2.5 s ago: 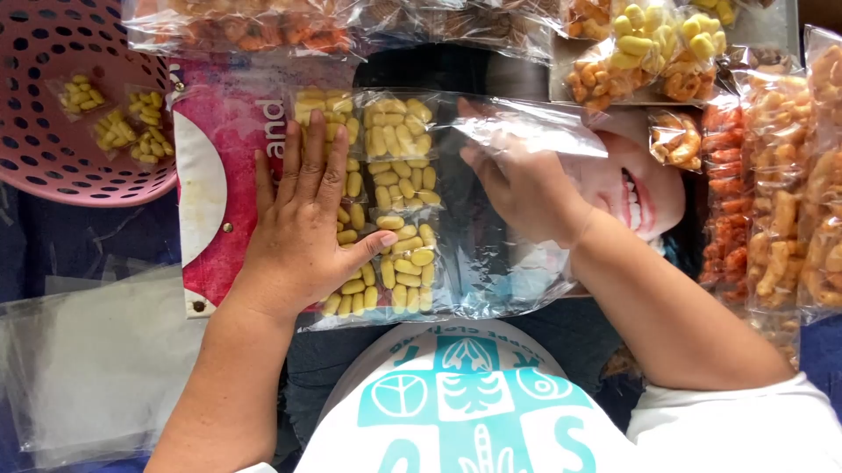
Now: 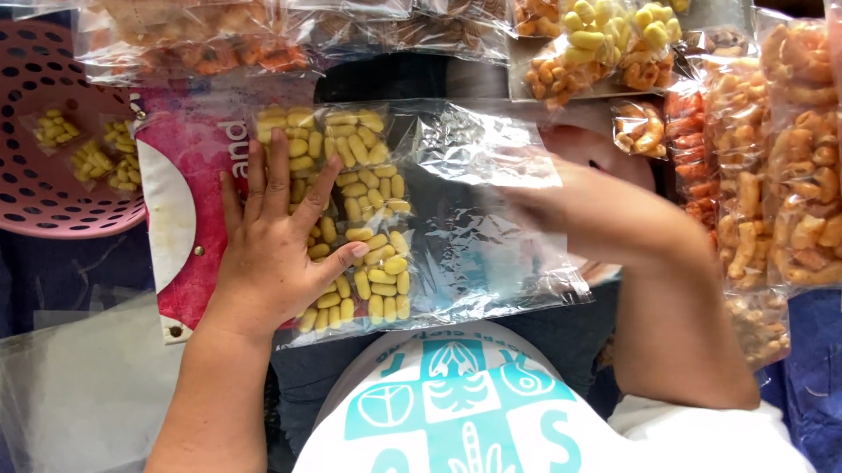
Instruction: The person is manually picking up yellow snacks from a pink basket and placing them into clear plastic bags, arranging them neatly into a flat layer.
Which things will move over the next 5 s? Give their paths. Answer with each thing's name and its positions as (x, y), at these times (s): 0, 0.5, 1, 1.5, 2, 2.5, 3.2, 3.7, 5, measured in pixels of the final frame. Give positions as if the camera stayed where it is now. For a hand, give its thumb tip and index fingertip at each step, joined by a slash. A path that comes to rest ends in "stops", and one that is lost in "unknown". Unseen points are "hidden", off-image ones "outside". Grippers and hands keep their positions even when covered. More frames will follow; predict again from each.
large clear plastic bag of yellow snack packets: (421, 217) (420, 219) (420, 220) (422, 221) (420, 220) (417, 215) (392, 212) (399, 211) (394, 215)
small packet of yellow snacks: (592, 29) (577, 28) (608, 44) (587, 63) (580, 75) (582, 152) (432, 198) (566, 145) (364, 201)
left hand: (364, 249)/(337, 156) (361, 248)/(335, 155) (361, 248)/(336, 156) (361, 247)/(337, 156) (361, 248)/(335, 157) (365, 246)/(307, 146) (260, 232)/(242, 134) (283, 234)/(260, 140) (324, 238)/(302, 150)
right hand: (514, 194)/(489, 178) (532, 41)/outside (655, 29)/(625, 15) (610, 62)/(584, 42) (598, 64)/(577, 55) (595, 175)/(593, 150) (477, 209)/(445, 151) (593, 167)/(646, 80) (394, 198)/(373, 168)

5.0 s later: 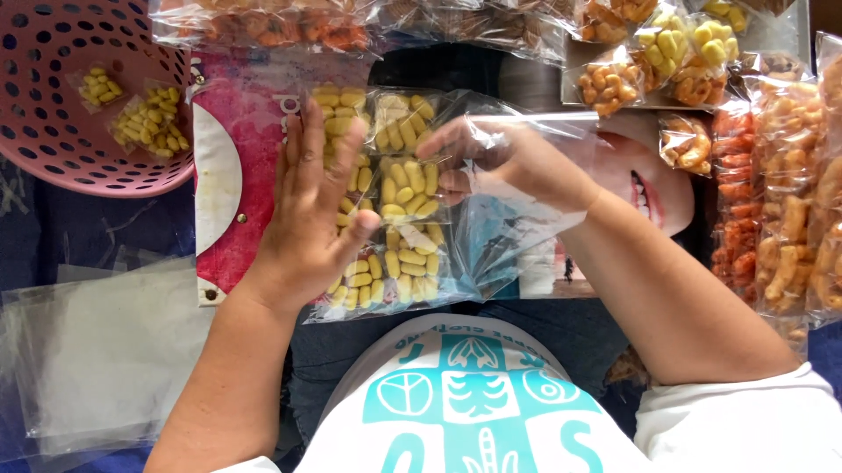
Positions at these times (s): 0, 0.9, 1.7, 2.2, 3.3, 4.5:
large clear plastic bag of yellow snack packets: (441, 204) (438, 202) (449, 204) (448, 208) (451, 201) (463, 203)
small packet of yellow snacks: (409, 188) (342, 199) (360, 191) (362, 194) (366, 184) (380, 181)
left hand: (374, 218)/(360, 130) (516, 308)/(506, 216) (361, 217)/(353, 149) (359, 215)/(352, 147) (371, 218)/(368, 151) (388, 221)/(375, 152)
right hand: (443, 187)/(422, 155) (463, 219)/(380, 189) (481, 197)/(447, 177) (465, 212)/(424, 207) (483, 179)/(427, 161) (535, 200)/(516, 174)

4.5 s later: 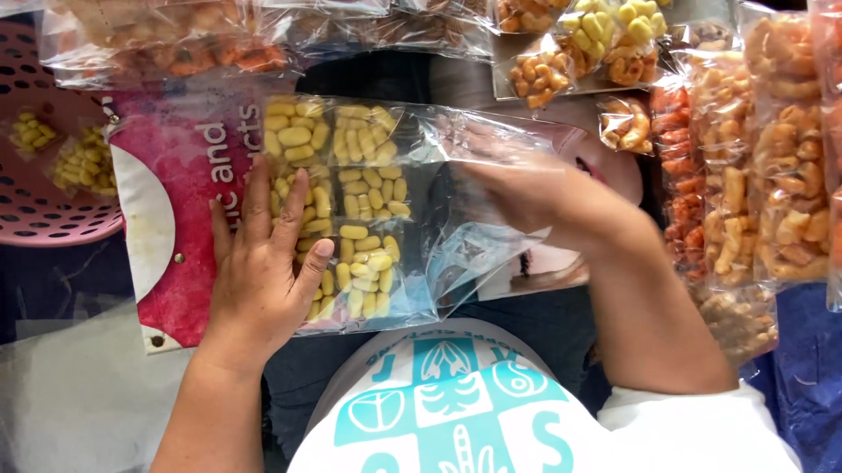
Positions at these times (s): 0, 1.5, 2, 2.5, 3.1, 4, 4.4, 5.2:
large clear plastic bag of yellow snack packets: (408, 213) (423, 206) (424, 206) (425, 206) (423, 204) (405, 201) (410, 200) (416, 205)
small packet of yellow snacks: (588, 29) (613, 89) (598, 100) (603, 100) (587, 182) (407, 182) (409, 177) (613, 238)
right hand: (484, 199)/(463, 174) (614, 96)/(621, 70) (629, 90)/(616, 76) (652, 89)/(598, 61) (581, 194)/(568, 174) (460, 189)/(452, 194) (501, 195)/(470, 180) (642, 252)/(631, 200)

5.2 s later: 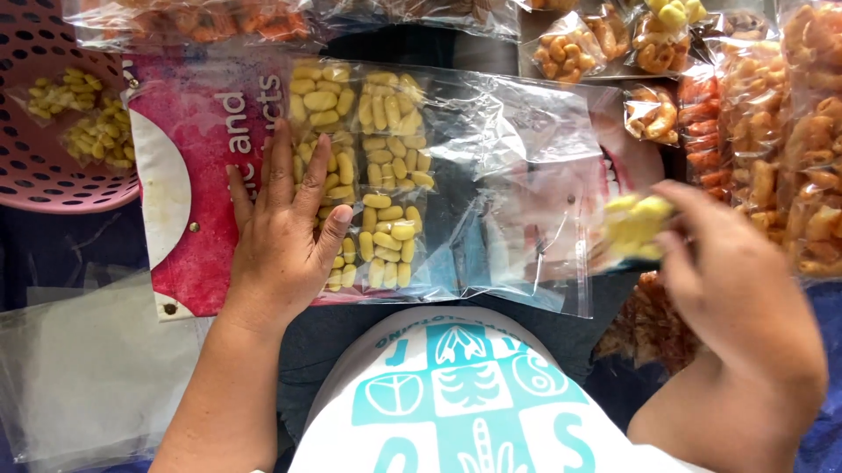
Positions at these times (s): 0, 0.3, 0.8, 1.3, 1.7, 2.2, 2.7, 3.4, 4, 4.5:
small packet of yellow snacks: (635, 226) (587, 177) (445, 166) (397, 164) stops
left hand: (347, 211)/(326, 139) (348, 211)/(327, 140) (351, 209)/(328, 137) (351, 210)/(327, 138) (354, 210)/(329, 138) (350, 211)/(329, 138) (356, 241)/(333, 160) (407, 287)/(386, 204) (384, 267)/(391, 177) (398, 261)/(401, 181)
right hand: (664, 242)/(655, 189) (614, 192)/(632, 152) (485, 173)/(481, 182) (436, 185)/(411, 160) (427, 223)/(391, 176) (468, 207)/(428, 163) (629, 143)/(601, 134) (570, 222)/(520, 208) (455, 236)/(414, 234) (494, 220)/(418, 243)

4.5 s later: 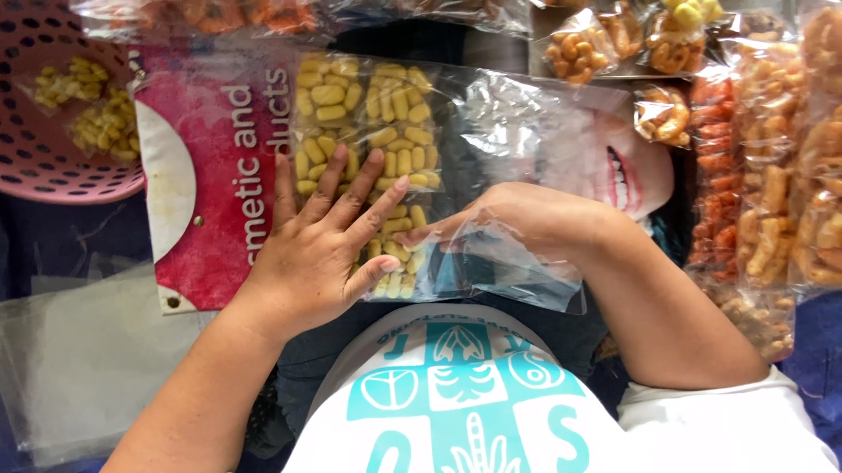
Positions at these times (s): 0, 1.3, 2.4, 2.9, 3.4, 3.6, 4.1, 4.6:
large clear plastic bag of yellow snack packets: (445, 181) (444, 185) (444, 192) (443, 183) (439, 185) (440, 185) (426, 185) (424, 187)
small packet of yellow snacks: (691, 11) (671, 6) (663, 179) (484, 191) (405, 206) (391, 205) (331, 222) (309, 231)
left hand: (401, 262)/(405, 182) (388, 273)/(382, 180) (306, 194)/(287, 145) (286, 199)/(294, 141) (306, 209)/(308, 147) (420, 265)/(445, 230) (496, 299)/(500, 226) (509, 313)/(517, 240)
right hand: (498, 222)/(421, 244) (720, 9)/outside (648, 178)/(666, 142) (508, 199)/(525, 145) (474, 216)/(429, 202) (482, 233)/(422, 203) (460, 224)/(379, 205) (418, 255)/(342, 216)

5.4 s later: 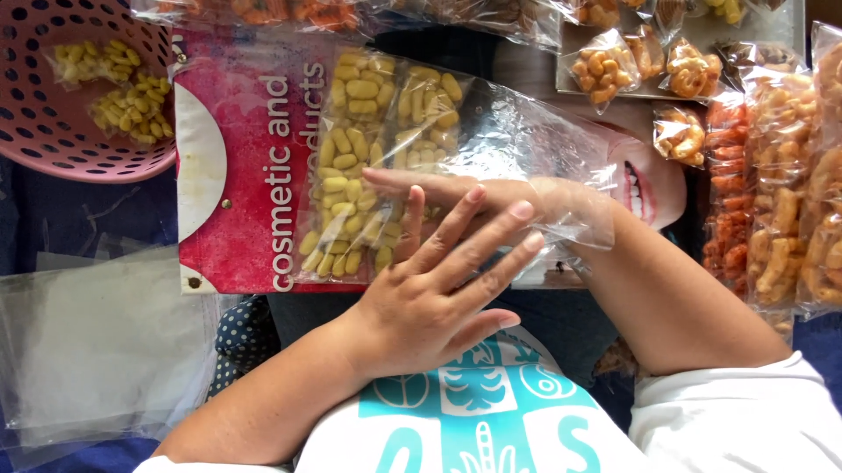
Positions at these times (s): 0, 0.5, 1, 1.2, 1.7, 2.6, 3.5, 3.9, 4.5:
large clear plastic bag of yellow snack packets: (454, 177) (453, 177) (456, 176) (458, 177) (467, 181) (469, 181) (466, 181) (468, 182) (479, 185)
small packet of yellow snacks: (347, 205) (348, 206) (343, 206) (349, 206) (357, 205) (361, 207) (356, 206) (359, 207) (372, 209)
left hand: (516, 311)/(529, 239) (286, 231)/(259, 178) (313, 239)/(298, 181) (333, 240)/(327, 186) (340, 227)/(334, 181) (359, 237)/(358, 192) (358, 236)/(335, 181) (359, 233)/(363, 191) (368, 229)/(367, 182)
right hand: (478, 241)/(399, 194) (439, 225)/(381, 186) (452, 276)/(373, 227) (472, 240)/(378, 227) (509, 239)/(437, 251) (485, 226)/(427, 239) (452, 261)/(402, 212) (445, 238)/(415, 190) (546, 225)/(523, 189)

